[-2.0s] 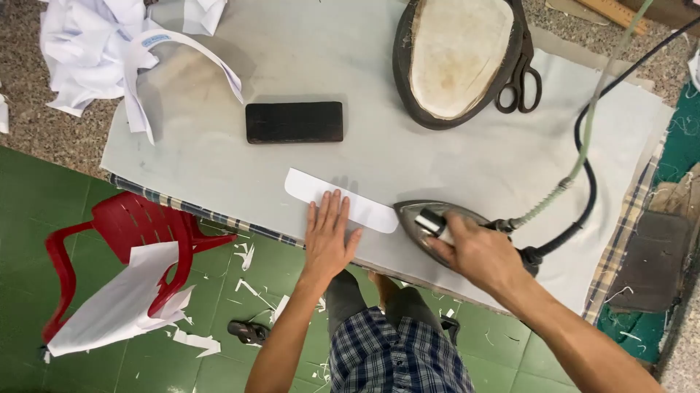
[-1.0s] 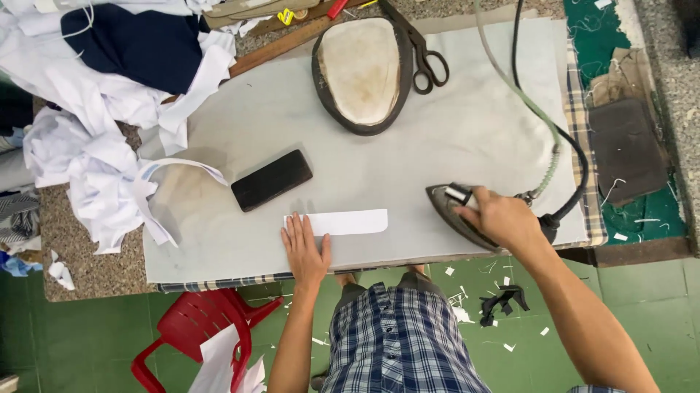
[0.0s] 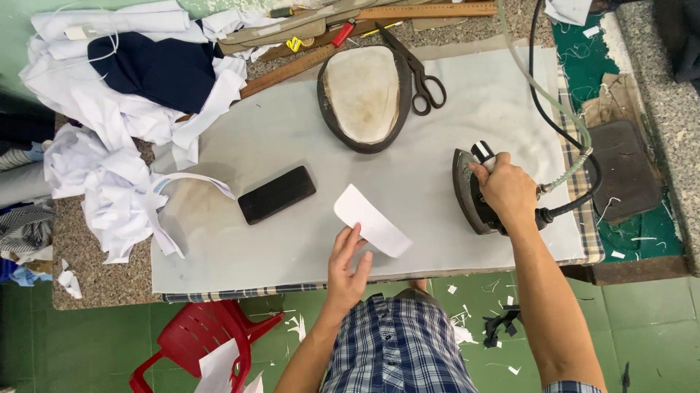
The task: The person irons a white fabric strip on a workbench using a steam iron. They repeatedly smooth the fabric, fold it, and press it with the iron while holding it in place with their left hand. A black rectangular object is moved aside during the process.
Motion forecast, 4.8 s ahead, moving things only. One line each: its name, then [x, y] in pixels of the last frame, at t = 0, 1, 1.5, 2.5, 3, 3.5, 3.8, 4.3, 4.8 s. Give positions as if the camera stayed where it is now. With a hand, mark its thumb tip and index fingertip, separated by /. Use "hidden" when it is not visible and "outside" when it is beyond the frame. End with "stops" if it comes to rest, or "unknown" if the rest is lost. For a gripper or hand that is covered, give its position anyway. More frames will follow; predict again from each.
steam iron: [487, 192] [484, 188] [484, 188] [317, 229] [370, 241] [490, 220] [501, 216] [436, 211] [396, 207]
white fabric strip: [372, 222] [353, 237] [348, 236] [348, 236] [348, 236] [348, 236] [348, 236] [362, 236] [287, 207]
black rectangular block: [277, 194] [277, 194] [277, 194] [241, 255] [285, 239] [401, 244] [384, 173] [371, 160] [371, 160]
left hand: [368, 254]/[357, 223] [403, 269]/[395, 241] [295, 245]/[271, 233] [261, 250]/[237, 240] [301, 248]/[298, 222] [410, 263]/[424, 240] [379, 216]/[377, 194] [351, 252]/[343, 219] [256, 217]/[248, 226]
right hand: [471, 166]/[499, 171] [467, 163]/[497, 166] [467, 163]/[498, 165] [292, 238]/[308, 222] [342, 248]/[359, 236] [473, 204]/[497, 202] [485, 197]/[512, 195] [423, 207]/[440, 189] [380, 200]/[400, 186]

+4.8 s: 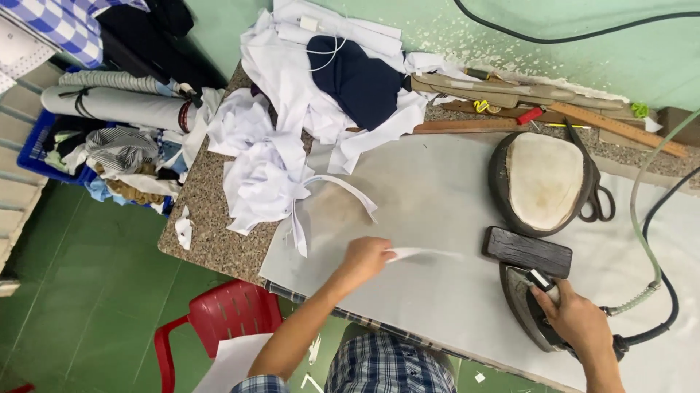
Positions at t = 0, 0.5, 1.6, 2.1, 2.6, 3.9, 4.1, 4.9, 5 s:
steam iron: [547, 308] [543, 312] [557, 318] [596, 333] [587, 338] [578, 306] [576, 305] [596, 316] [600, 317]
white fabric strip: [416, 252] [323, 245] stops
white fabric strip: hidden hidden [431, 212] [429, 215] [429, 215] [429, 215] [429, 215] [447, 289] [447, 293]
oval pressing pad with cream top: [541, 182] [541, 182] [541, 182] [543, 184] [535, 167] stops
left hand: [392, 253]/[381, 257] [328, 259]/[309, 275] [505, 252]/[487, 228] [543, 201]/[479, 186] [463, 222]/[476, 190] [420, 335]/[388, 317] [453, 364]/[432, 337] [503, 337]/[502, 296] [499, 339]/[500, 297]
right hand: [534, 295]/[555, 289] [527, 297]/[555, 290] [557, 317]/[572, 306] [603, 329]/[618, 316] [589, 332]/[603, 319] [583, 300]/[605, 295] [579, 294]/[606, 296] [584, 300]/[610, 286] [549, 337]/[557, 324]

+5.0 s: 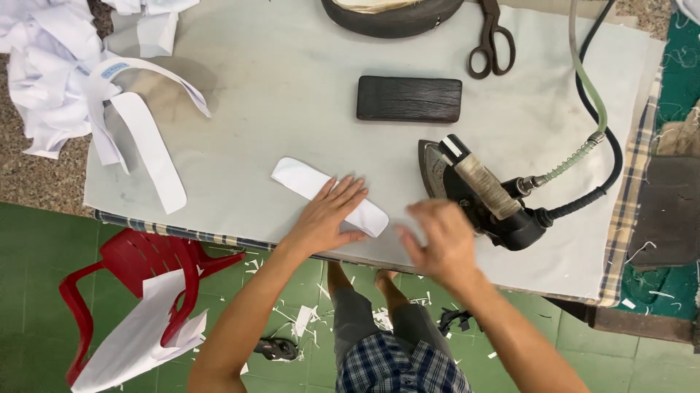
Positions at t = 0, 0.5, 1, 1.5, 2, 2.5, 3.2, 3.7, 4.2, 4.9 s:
left hand: [368, 237]/[370, 190] [358, 227]/[355, 187] [376, 235]/[382, 201] [368, 236]/[369, 212] [359, 238]/[359, 214] [349, 218]/[338, 207] [360, 238]/[355, 213] [362, 241]/[354, 217] [365, 234]/[363, 213] [374, 237]/[365, 199]
right hand: [399, 225]/[405, 208] [372, 226]/[373, 224] [371, 250]/[371, 233] [369, 231]/[375, 210] [357, 240]/[373, 218] [367, 213]/[368, 206] [359, 210]/[366, 213] [361, 223]/[366, 221] [359, 244]/[363, 220] [466, 189]/[486, 163]

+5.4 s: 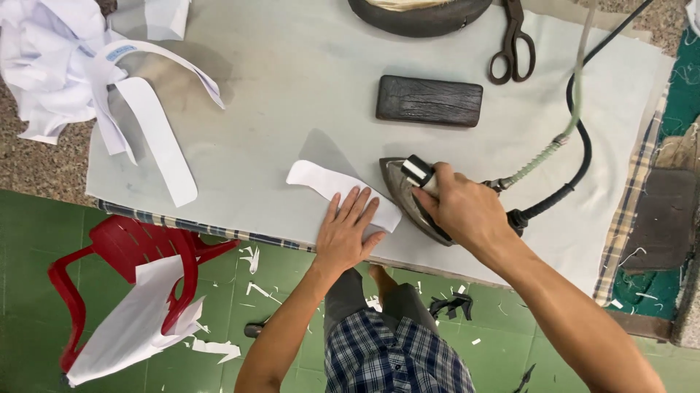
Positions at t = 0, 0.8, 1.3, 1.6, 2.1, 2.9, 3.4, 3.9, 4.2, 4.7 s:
steam iron: [440, 203] [429, 198] [421, 188] [415, 185] [409, 183] [404, 177] [401, 176] [406, 178] [393, 173] [392, 173]
left hand: [386, 233]/[378, 199] [374, 200]/[365, 172] [360, 206]/[352, 178] [361, 206]/[352, 178] [365, 199]/[350, 178] [365, 205]/[345, 175] [356, 193]/[342, 163] [356, 204]/[340, 172] [354, 202]/[340, 171] [345, 182]/[331, 155]
right hand: [420, 196]/[439, 175] [404, 205]/[419, 195] [398, 191]/[416, 182] [393, 190]/[409, 179] [388, 189]/[400, 177] [381, 182]/[399, 171] [378, 182]/[393, 170] [382, 182]/[401, 172] [368, 177]/[386, 166] [367, 177]/[385, 167]

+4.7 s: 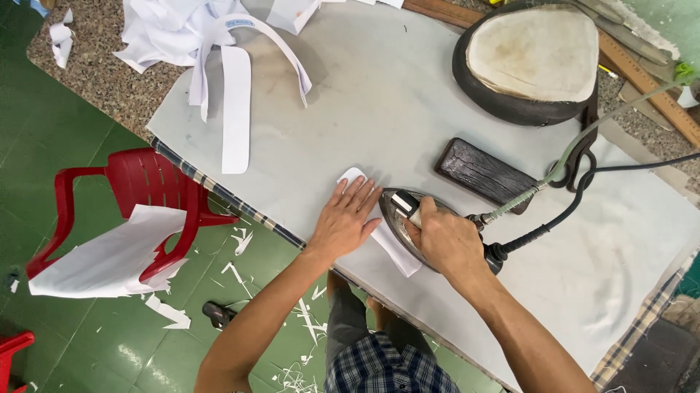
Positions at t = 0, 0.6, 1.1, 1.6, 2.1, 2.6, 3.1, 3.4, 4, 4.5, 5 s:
steam iron: [432, 228] [427, 219] [419, 214] [428, 220] [415, 210] [426, 220] [420, 214] [418, 214] [418, 215] [417, 210] [415, 207]
left hand: [384, 218]/[381, 188] [377, 228]/[373, 195] [383, 224]/[373, 189] [376, 226]/[367, 190] [374, 224]/[364, 189] [376, 220]/[365, 186] [377, 219]/[364, 185] [376, 217]/[365, 186] [377, 217]/[365, 185] [373, 218]/[364, 184] [352, 196]/[346, 174]
right hand: [409, 223]/[428, 220] [404, 213]/[425, 210] [396, 208]/[419, 205] [410, 214]/[429, 210] [396, 204]/[416, 201] [405, 214]/[424, 213] [400, 207]/[419, 205] [394, 209]/[417, 203] [459, 237]/[439, 207] [391, 197]/[415, 187] [384, 200]/[407, 195]

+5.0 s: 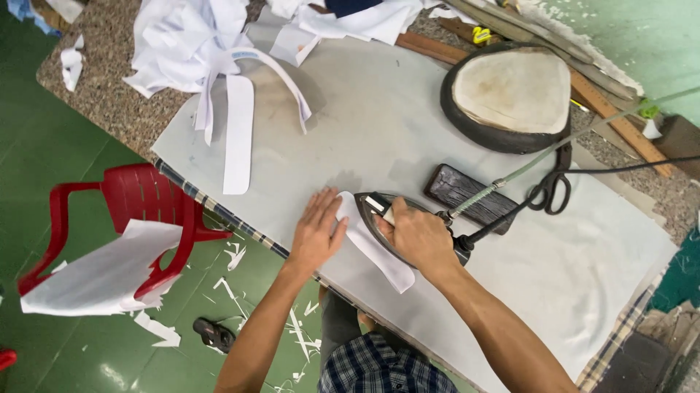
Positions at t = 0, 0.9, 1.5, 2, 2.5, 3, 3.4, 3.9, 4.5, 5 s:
steam iron: [407, 229] [410, 232] [416, 237] [409, 237] [410, 238] [412, 238] [410, 234] [413, 249] [512, 318] [523, 320]
black rectangular block: [471, 199] [460, 181] [320, 184] [297, 198] [298, 194] [298, 194] [298, 193] [302, 203] [400, 246] [400, 250]
left hand: [349, 218]/[344, 197] [426, 186]/[458, 175] [320, 209]/[314, 179] [313, 209]/[295, 185] [314, 206]/[296, 183] [315, 206]/[296, 182] [316, 207]/[297, 182] [321, 215]/[291, 190] [389, 261]/[422, 246] [387, 268]/[419, 251]
right hand: [379, 222]/[400, 218] [369, 221]/[390, 206] [384, 231]/[392, 207] [377, 227]/[403, 220] [378, 227]/[403, 221] [378, 227]/[404, 220] [379, 222]/[402, 219] [384, 235]/[405, 230] [496, 301]/[522, 297] [513, 341]/[553, 324]

